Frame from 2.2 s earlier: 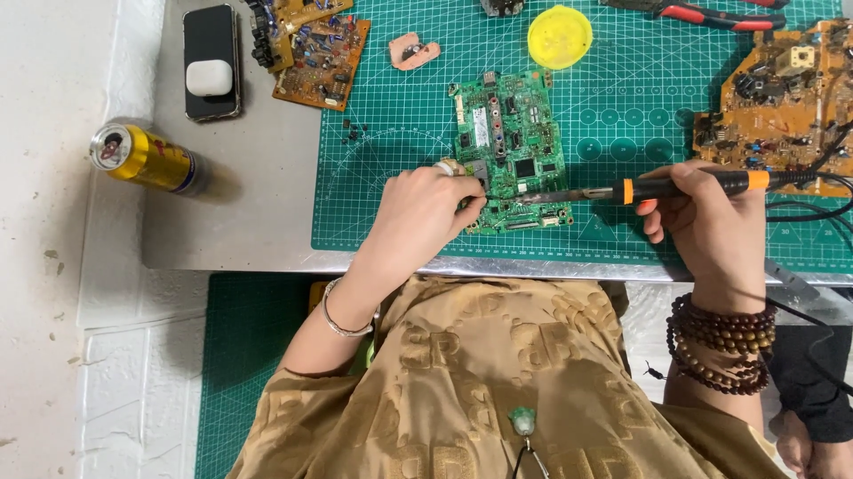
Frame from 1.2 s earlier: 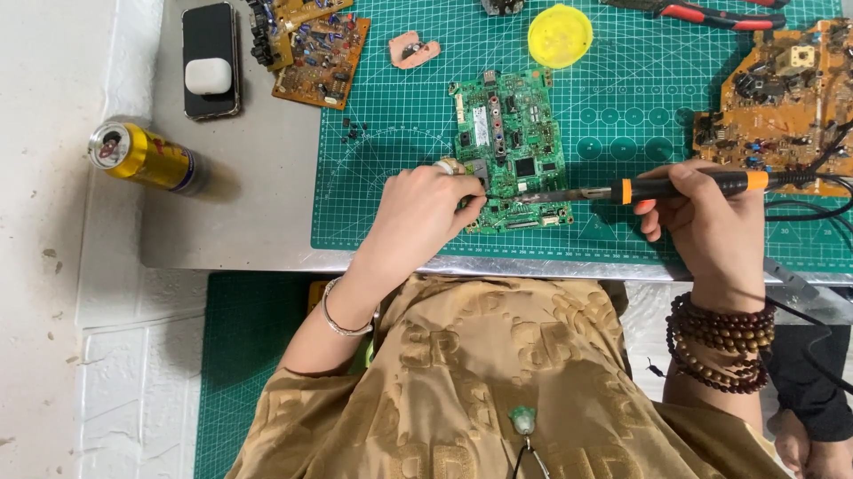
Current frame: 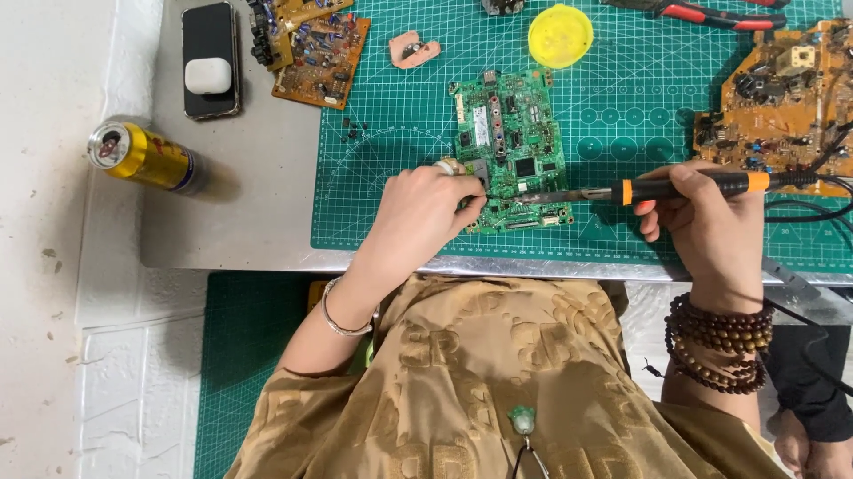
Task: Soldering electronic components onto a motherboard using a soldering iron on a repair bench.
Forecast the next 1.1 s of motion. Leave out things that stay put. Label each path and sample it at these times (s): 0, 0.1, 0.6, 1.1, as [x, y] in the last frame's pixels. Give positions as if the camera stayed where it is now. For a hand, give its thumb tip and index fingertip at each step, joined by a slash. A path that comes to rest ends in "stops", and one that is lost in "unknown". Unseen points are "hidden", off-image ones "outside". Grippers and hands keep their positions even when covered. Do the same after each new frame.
left hand: [475, 195]/[475, 203] [475, 194]/[476, 203] [481, 195]/[477, 200] [478, 194]/[493, 194]

